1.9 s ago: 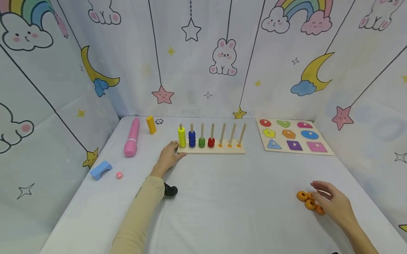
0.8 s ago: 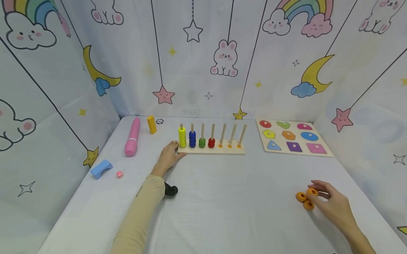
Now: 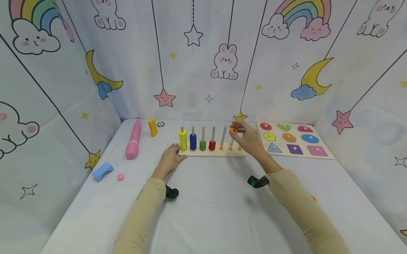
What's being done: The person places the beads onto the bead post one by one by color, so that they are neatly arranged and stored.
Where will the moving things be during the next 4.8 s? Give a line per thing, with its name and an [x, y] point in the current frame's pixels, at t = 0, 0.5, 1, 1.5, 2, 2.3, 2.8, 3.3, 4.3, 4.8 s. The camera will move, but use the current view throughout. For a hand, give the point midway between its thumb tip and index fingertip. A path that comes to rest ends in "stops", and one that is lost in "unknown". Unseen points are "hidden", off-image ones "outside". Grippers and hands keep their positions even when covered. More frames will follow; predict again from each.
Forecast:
orange wooden bead: [233, 131] [226, 125] [221, 148] stops
orange wooden bead: [312, 200] [312, 200] [312, 200] [312, 200] [312, 200] [312, 200] [312, 200] [312, 202] [234, 132] [225, 125]
right hand: [233, 129] [226, 123] [238, 131] [271, 162] [296, 181] [300, 188] [312, 198] [314, 198] [234, 130] [225, 124]

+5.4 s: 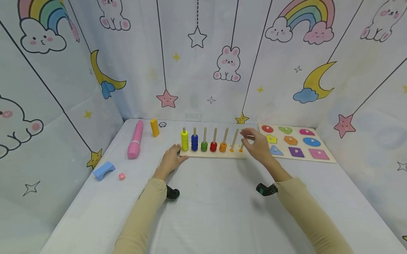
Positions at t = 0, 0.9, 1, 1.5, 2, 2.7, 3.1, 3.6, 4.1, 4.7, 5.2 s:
orange wooden bead: [302, 202] [302, 202] [304, 204] [303, 203] [262, 166] [229, 128] [223, 142] stops
right hand: [244, 135] [301, 195] [303, 199] [304, 198] [263, 163] [229, 125] [229, 125] [243, 148] [284, 184] [306, 205] [310, 215]

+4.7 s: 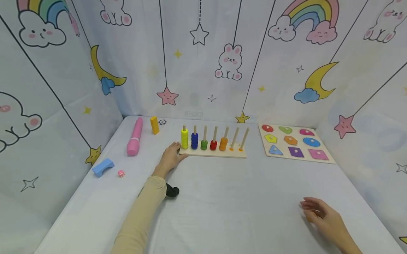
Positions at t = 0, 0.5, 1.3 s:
orange wooden bead: [310, 218] [312, 217] [256, 162]
right hand: [305, 205] [309, 215] [255, 159]

